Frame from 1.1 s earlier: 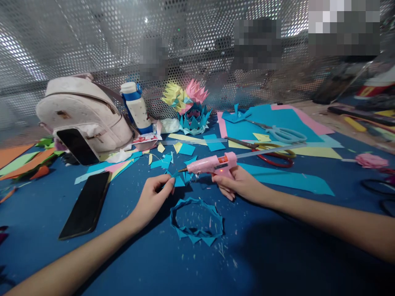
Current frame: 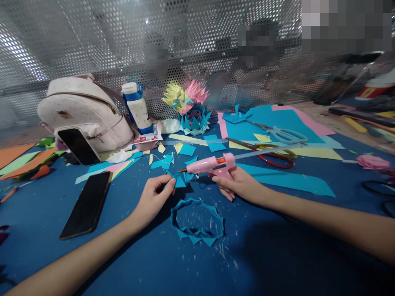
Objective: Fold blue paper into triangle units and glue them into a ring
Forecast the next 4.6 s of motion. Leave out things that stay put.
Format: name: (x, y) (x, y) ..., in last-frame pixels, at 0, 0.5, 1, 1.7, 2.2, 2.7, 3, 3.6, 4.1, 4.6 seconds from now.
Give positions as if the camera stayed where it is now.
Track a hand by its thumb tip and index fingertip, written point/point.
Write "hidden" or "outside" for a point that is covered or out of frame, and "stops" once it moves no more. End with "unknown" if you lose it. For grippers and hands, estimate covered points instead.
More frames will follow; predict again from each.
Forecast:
pink hot glue gun: (214, 164) (214, 165) (214, 165) (230, 152) (252, 157) (259, 161) (279, 178) stops
small folded blue paper triangle: (175, 176) (174, 175) (171, 172) (170, 173) (171, 174) (171, 176) (185, 198) hidden hidden hidden
left hand: (176, 179)/(169, 197) (176, 177)/(169, 196) (173, 176)/(166, 195) (171, 176)/(166, 195) (175, 179)/(174, 174) (176, 183)/(174, 171) (183, 198)/(176, 214) (198, 226)/(192, 227) (197, 218)/(191, 216) (195, 211)/(186, 209)
right hand: (209, 178)/(227, 195) (208, 178)/(222, 194) (208, 178)/(211, 186) (226, 162)/(233, 170) (253, 168)/(258, 171) (276, 179)/(273, 171) (295, 239)/(271, 225) (200, 226)/(213, 224) (203, 213)/(207, 216) (201, 204)/(200, 209)

